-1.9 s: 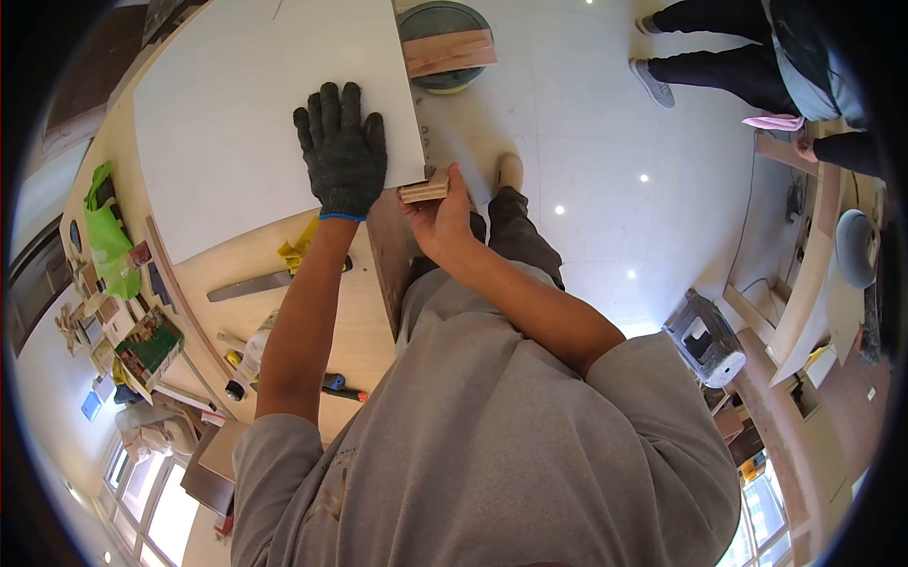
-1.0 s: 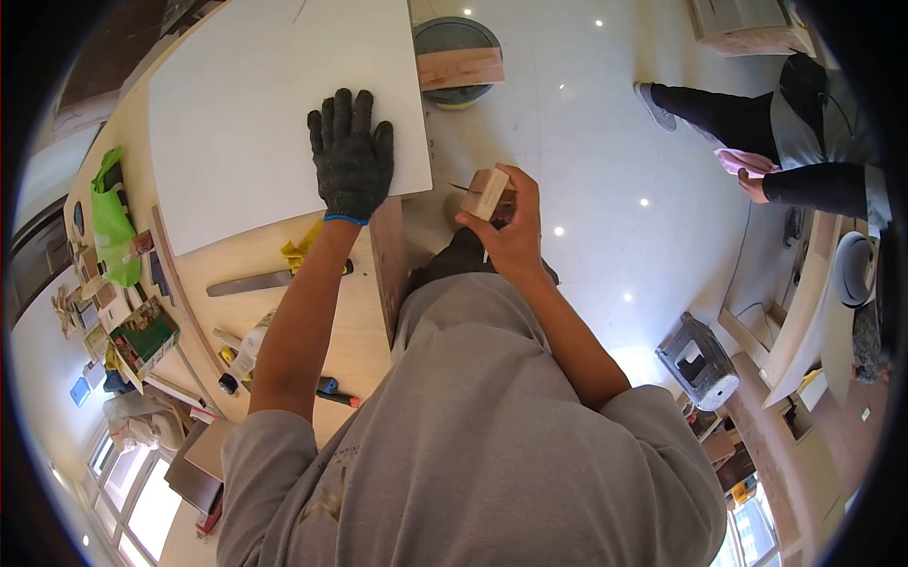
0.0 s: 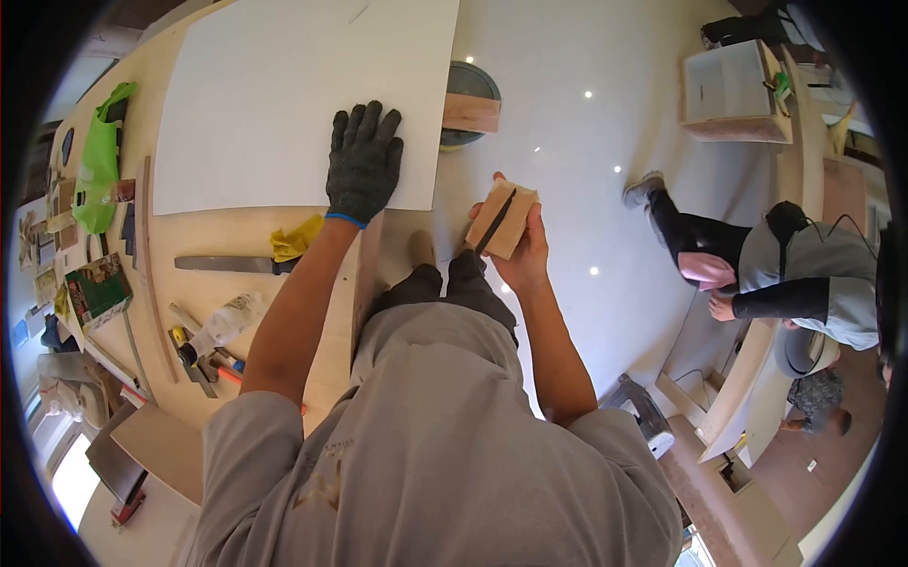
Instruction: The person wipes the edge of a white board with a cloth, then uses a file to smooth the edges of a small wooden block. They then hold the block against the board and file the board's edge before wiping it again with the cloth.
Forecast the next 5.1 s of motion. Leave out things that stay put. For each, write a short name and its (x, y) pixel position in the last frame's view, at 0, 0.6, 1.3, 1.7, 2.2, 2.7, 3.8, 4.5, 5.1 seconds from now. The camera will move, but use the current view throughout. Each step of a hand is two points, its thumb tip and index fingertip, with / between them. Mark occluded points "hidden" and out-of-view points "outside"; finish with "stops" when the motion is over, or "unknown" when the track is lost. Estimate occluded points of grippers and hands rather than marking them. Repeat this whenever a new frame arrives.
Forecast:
small wooden block with blade: (501, 218) (483, 251) (430, 239) (414, 244) (411, 244) (409, 250) (412, 251) (415, 244) (418, 235)
left hand: (395, 141)/(392, 113) (439, 256)/(450, 236) (408, 136)/(397, 104) (408, 136)/(400, 105) unknown
right hand: (543, 201)/(496, 178) (570, 238)/(494, 211) (471, 224)/(435, 217) (460, 220)/(421, 220) (459, 216)/(421, 215) (460, 223)/(420, 220) (461, 219)/(425, 221) (458, 217)/(425, 215) (458, 210)/(426, 210)

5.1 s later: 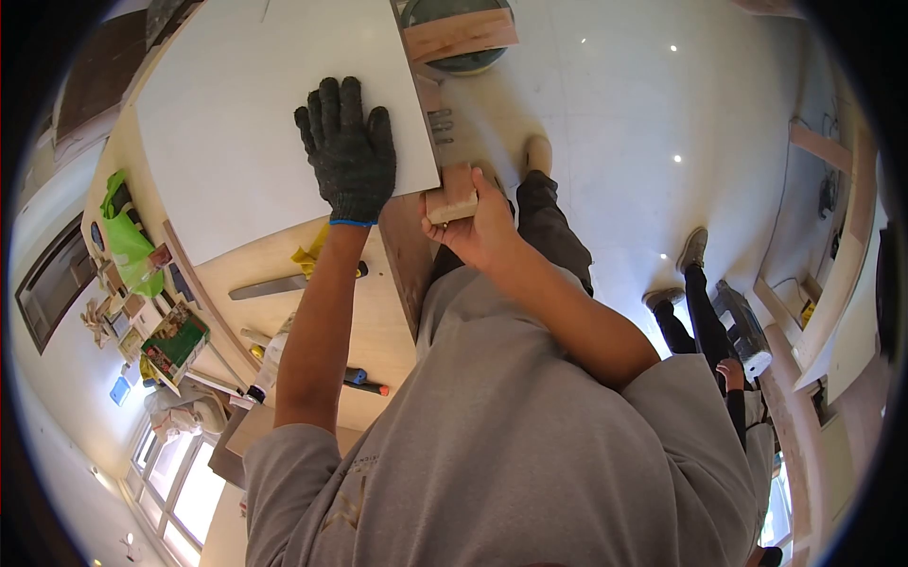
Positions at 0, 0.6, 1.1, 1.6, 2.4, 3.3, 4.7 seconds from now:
small wooden block with blade: (451, 196) (529, 143) (261, 256) (275, 292) stops
flat file with black and yellow handle: (289, 283) (289, 283) (289, 283) (292, 269) (233, 225) (564, 205) (490, 252)
left hand: (378, 110)/(351, 79) (377, 110)/(355, 79) (368, 126)/(341, 102) (356, 119)/(331, 100) (375, 109)/(340, 82) (443, 172)/(422, 130) (430, 155)/(402, 99)
right hand: (477, 167)/(440, 179) (547, 127)/(525, 128) (249, 302)/(227, 261) (328, 283)/(307, 269) (347, 354)/(296, 296) (584, 268)/(578, 235) (479, 294)/(484, 260)

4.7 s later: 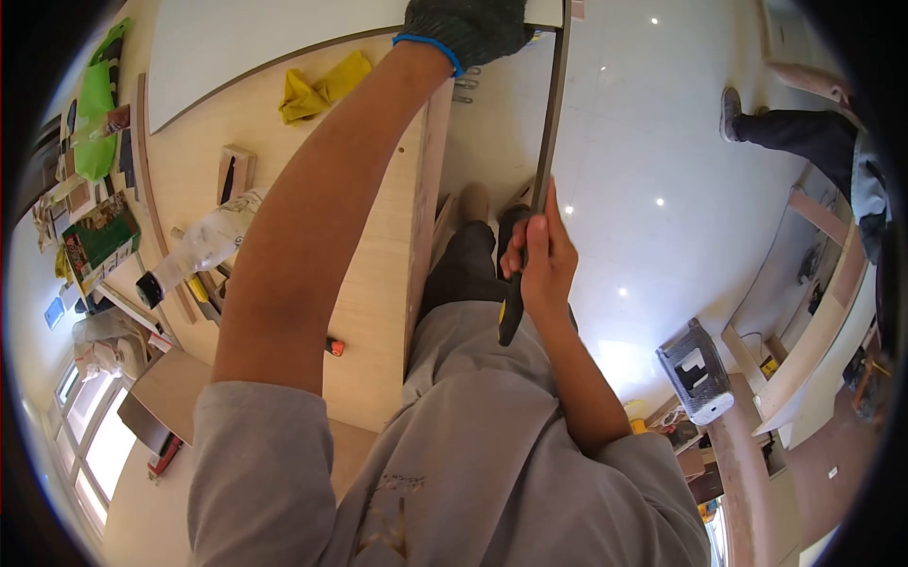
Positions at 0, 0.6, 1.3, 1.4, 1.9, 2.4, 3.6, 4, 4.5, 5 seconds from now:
flat file with black and yellow handle: (543, 177) (551, 172) (548, 153) (556, 108) (574, 106) (560, 140) (598, 91) (644, 134) (633, 164) (654, 178)
left hand: (536, 21)/outside (526, 25)/outside (522, 23)/outside (522, 24)/outside (531, 16)/outside (523, 16)/outside (520, 15)/outside (534, 24)/outside (552, 31)/outside (544, 34)/outside
right hand: (538, 212)/(546, 177) (544, 223)/(549, 187) (543, 185)/(541, 152) (548, 146)/(548, 117) (565, 130)/(560, 106) (554, 156)/(553, 127) (584, 101)/(585, 82) (633, 149)/(605, 148) (625, 186)/(620, 196) (644, 205)/(657, 174)

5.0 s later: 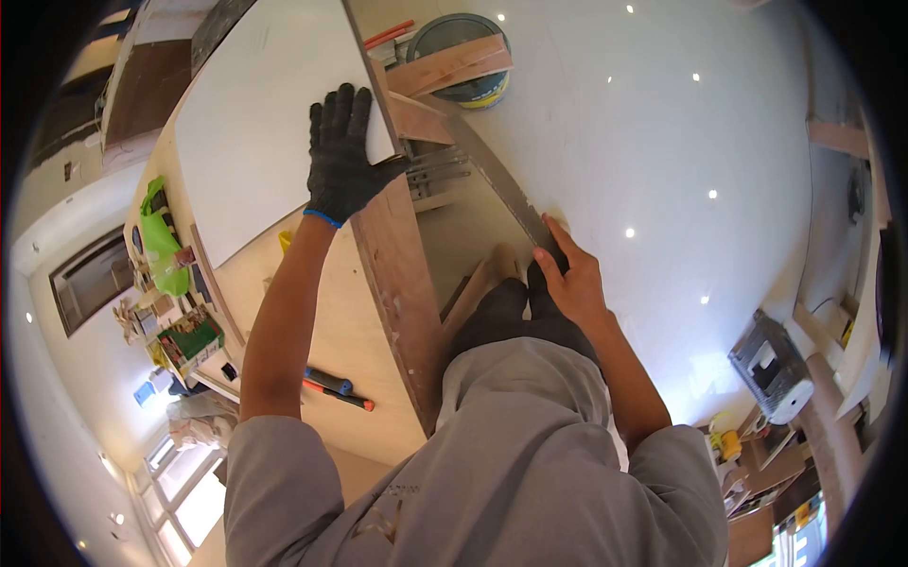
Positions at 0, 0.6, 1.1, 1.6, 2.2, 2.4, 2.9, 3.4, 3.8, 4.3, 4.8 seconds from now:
flat file with black and yellow handle: (532, 224) (486, 216) (498, 205) (456, 238) (512, 221) (501, 225) (483, 237) (442, 205) (463, 199) (450, 166) (473, 135)
left hand: (402, 154)/(363, 89) (309, 142)/(283, 122) (288, 141)/(261, 139) (288, 141)/(262, 137) (285, 142)/(261, 139) (286, 142)/(262, 139) (287, 141)/(263, 138) (286, 143)/(261, 139) (287, 141)/(262, 139) (286, 143)/(260, 140) (296, 141)/(267, 136)
right hand: (537, 250)/(547, 214) (508, 251)/(497, 215) (513, 238)/(504, 204) (475, 268)/(464, 236) (513, 249)/(527, 209) (508, 251)/(517, 208) (501, 267)/(494, 234) (456, 232)/(443, 199) (476, 218)/(460, 185) (471, 187)/(452, 154) (471, 152)/(486, 152)

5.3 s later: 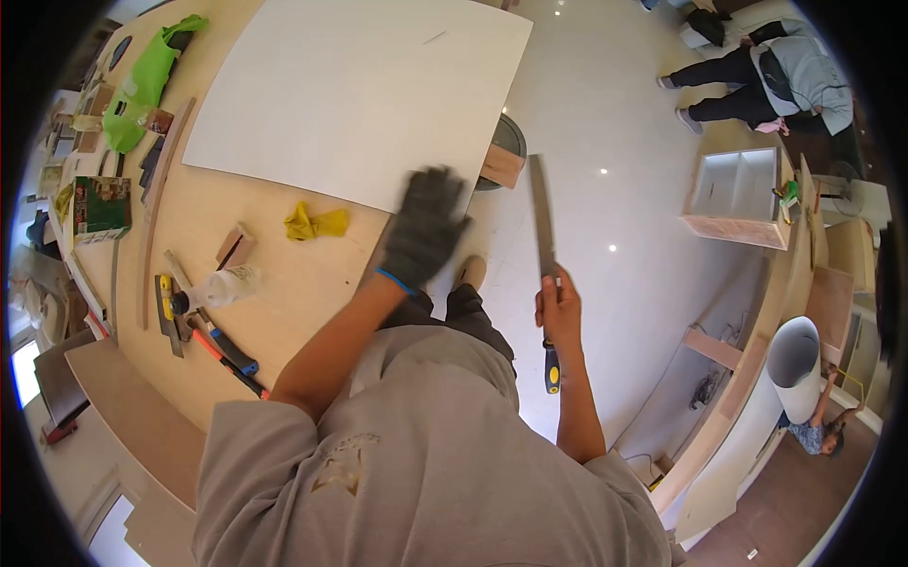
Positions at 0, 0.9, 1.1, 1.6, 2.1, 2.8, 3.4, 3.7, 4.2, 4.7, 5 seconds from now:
flat file with black and yellow handle: (548, 269) (500, 260) (500, 193) (501, 187) (501, 177) (493, 273) (509, 227) (526, 139) (511, 125) (533, 111) (528, 159)
left hand: (468, 221)/(462, 183) (412, 138)/(397, 112) (412, 138)/(398, 112) (411, 139)/(397, 112) (410, 139)/(397, 112) (407, 139)/(395, 116) (409, 139)/(398, 114) (409, 139)/(398, 114) (409, 138)/(396, 113) (416, 105)/(398, 82) (414, 106)/(396, 82)
right hand: (545, 278)/(546, 261) (502, 268)/(504, 243) (495, 197)/(499, 177) (498, 194)/(500, 175) (500, 188)/(502, 169) (499, 272)/(499, 247) (513, 227)/(514, 206) (525, 145)/(523, 130) (512, 132)/(511, 116) (530, 114)/(531, 100) (532, 165)/(530, 149)

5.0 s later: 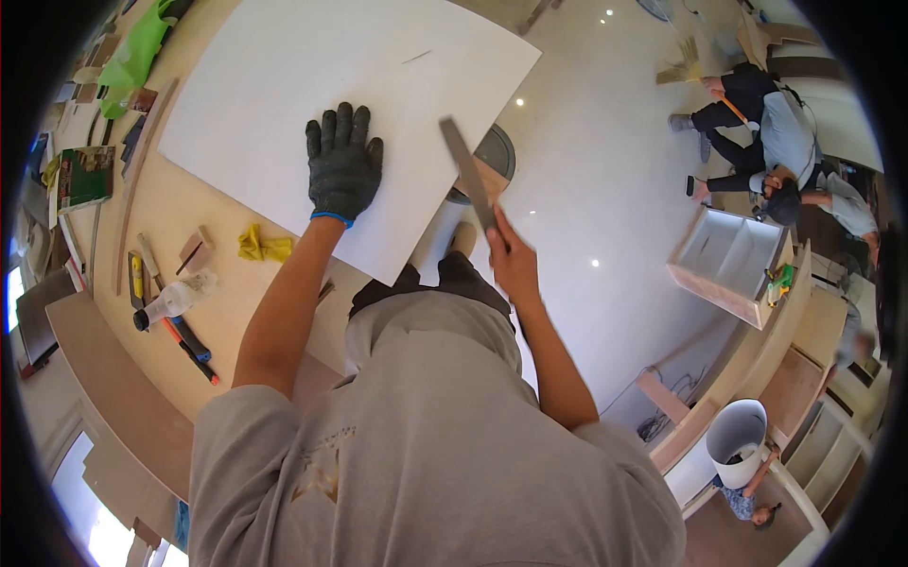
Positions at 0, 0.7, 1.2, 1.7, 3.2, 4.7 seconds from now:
flat file with black and yellow handle: (487, 217) (515, 140) (509, 144) (518, 154) (535, 186) (515, 183)
right hand: (488, 227)/(494, 204) (509, 148)/(515, 128) (504, 152)/(508, 133) (512, 162)/(518, 141) (532, 169)/(529, 191) (508, 188)/(511, 158)

